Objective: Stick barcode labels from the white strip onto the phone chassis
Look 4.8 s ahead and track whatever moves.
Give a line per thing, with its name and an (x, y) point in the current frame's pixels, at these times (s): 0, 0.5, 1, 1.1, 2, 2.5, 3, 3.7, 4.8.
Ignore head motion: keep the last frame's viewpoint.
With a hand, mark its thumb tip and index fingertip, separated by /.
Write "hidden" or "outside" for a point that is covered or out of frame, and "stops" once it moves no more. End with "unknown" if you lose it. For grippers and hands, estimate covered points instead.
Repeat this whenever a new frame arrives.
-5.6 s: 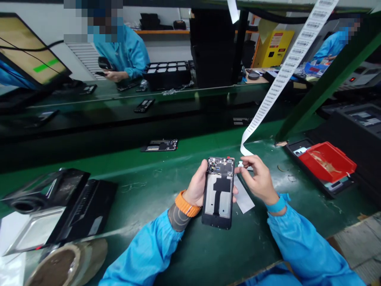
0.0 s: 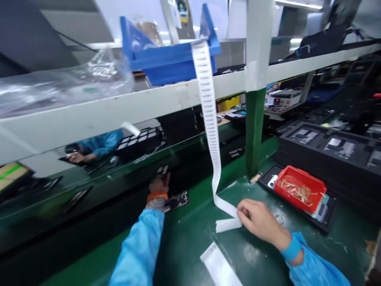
black phone chassis: (163, 172) (164, 164) stops
black phone chassis: (236, 153) (236, 153) (220, 153) (208, 170) (232, 229) (228, 235) (220, 229) (230, 248) (222, 206)
long white barcode label strip: (210, 119) (200, 108) (215, 107) (214, 110) (212, 144) stops
tan rubber band: hidden hidden hidden hidden (210, 241) (209, 241) (208, 256) (206, 282) hidden
right hand: (242, 212)/(242, 218) (239, 225)/(240, 225) (244, 211)/(241, 214) (239, 214)/(236, 213) (215, 236)/(219, 242) (215, 247)/(211, 246) (218, 261)/(219, 269) (208, 263)/(203, 266) (283, 183)/(283, 187)

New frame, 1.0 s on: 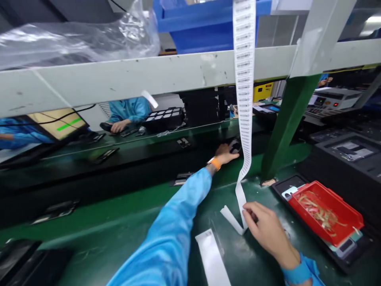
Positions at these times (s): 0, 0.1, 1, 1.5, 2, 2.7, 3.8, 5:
black phone chassis: (235, 146) (219, 160) (228, 222) (224, 226) (217, 218) (223, 238) (225, 198) (215, 237)
long white barcode label strip: (245, 91) (242, 95) (230, 134) (230, 134) (230, 134) (230, 134) (230, 134) (211, 148)
tan rubber band: hidden hidden (206, 229) (204, 228) (200, 242) (193, 265) hidden hidden
left hand: (234, 161)/(225, 155) (225, 174)/(216, 163) (203, 217)/(207, 212) (192, 220)/(206, 213) (175, 202)/(199, 211) (191, 209)/(214, 228) (209, 174)/(236, 191) (190, 214)/(200, 224)
right hand: (247, 213)/(243, 215) (241, 215)/(238, 212) (211, 226)/(214, 232) (209, 236)/(206, 234) (208, 252)/(208, 260) (199, 250)/(193, 250) (304, 201)/(303, 205) (227, 226)/(232, 226)

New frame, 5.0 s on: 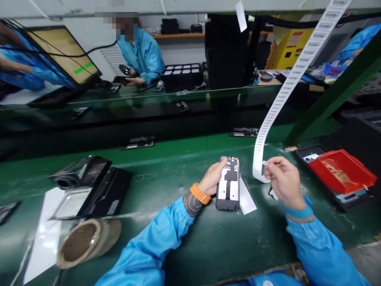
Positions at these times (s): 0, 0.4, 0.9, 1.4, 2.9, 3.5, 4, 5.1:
black phone chassis: (229, 184) (218, 168) (217, 169) (200, 159) (216, 188) (217, 189) (217, 189) (214, 185)
white backing sheet: (246, 197) (246, 197) (246, 197) (243, 193) (239, 193) (238, 198) (237, 199) (238, 193)
small barcode label: (265, 163) (222, 191) (218, 195) hidden hidden hidden hidden hidden
left hand: (228, 156)/(233, 165) (224, 148)/(229, 152) (221, 149)/(226, 154) (186, 139)/(204, 140) (223, 159)/(233, 171) (225, 161)/(235, 175) stops
right hand: (266, 164)/(267, 165) (221, 187)/(225, 192) (216, 192)/(222, 197) (238, 177)/(236, 173) (246, 169)/(244, 171) (241, 173)/(238, 176) (242, 174)/(240, 173) (244, 173)/(244, 177)

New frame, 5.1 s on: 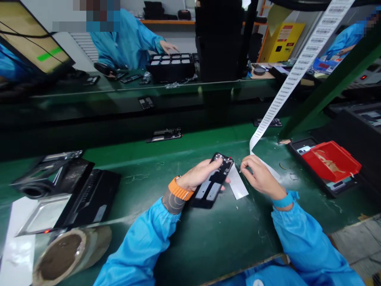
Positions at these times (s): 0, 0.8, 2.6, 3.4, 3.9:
black phone chassis: (213, 181) (223, 185) (221, 195) (221, 193) (218, 168)
left hand: (224, 158)/(231, 169) (207, 148)/(235, 151) (237, 162)/(237, 157) (232, 160)/(230, 156) (219, 165)/(210, 142)
right hand: (243, 168)/(243, 171) (243, 165)/(244, 172) (229, 185)/(239, 193) (228, 182)/(234, 186) (228, 183)/(230, 185)

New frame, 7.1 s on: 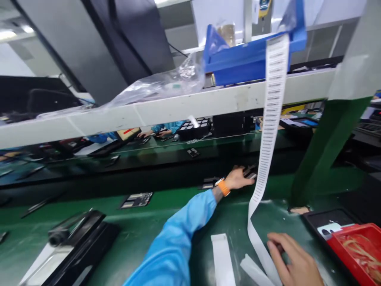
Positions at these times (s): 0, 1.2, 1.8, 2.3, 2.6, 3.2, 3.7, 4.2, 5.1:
black phone chassis: hidden (220, 263) (216, 271) (219, 267) (218, 269) (219, 274) (224, 223) (239, 217) outside
long white barcode label strip: (270, 131) (270, 131) (270, 131) (270, 131) (270, 131) (270, 131) (270, 131) (270, 131) (253, 152)
tan rubber band: hidden hidden (222, 260) (205, 278) (204, 283) outside (312, 255) hidden hidden
right hand: (273, 247)/(269, 241) (227, 249)/(227, 239) (227, 257)/(225, 263) (212, 264)/(207, 270) (208, 264)/(200, 261) (209, 266)/(204, 268) (308, 250)/(308, 258) (336, 239)/(336, 237) (253, 273)/(240, 280)

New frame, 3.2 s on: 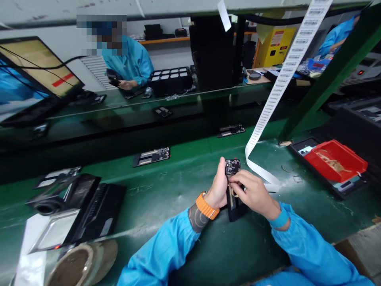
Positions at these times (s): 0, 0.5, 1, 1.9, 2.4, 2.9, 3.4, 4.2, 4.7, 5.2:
black phone chassis: (235, 189) (225, 163) (237, 156) (241, 198) (219, 184) (215, 171) (213, 167) (198, 129) (188, 105) (188, 105)
black phone chassis: (231, 130) (231, 130) (231, 130) (231, 130) (231, 130) (231, 130) (231, 130) (231, 130) (281, 114) (255, 155)
long white barcode label strip: (281, 81) (281, 81) (281, 81) (300, 62) (275, 106) stops
small barcode label: hidden hidden hidden (270, 167) (251, 176) (214, 208) hidden hidden hidden hidden
tan rubber band: (235, 193) (305, 158) hidden hidden hidden hidden hidden hidden hidden hidden
left hand: (225, 156)/(239, 173) (227, 135)/(242, 147) (247, 126)/(264, 142) (228, 159)/(260, 162) (225, 159)/(233, 164) (216, 155)/(219, 159) (201, 150)/(210, 156) unknown
right hand: (233, 182)/(229, 184) (303, 156)/(301, 161) (319, 147)/(318, 147) (275, 173)/(272, 175) (253, 172)/(252, 173) (216, 204)/(216, 208) (228, 192)/(230, 179) (267, 159)/(263, 159) (266, 163)/(262, 160) (255, 163)/(258, 147)

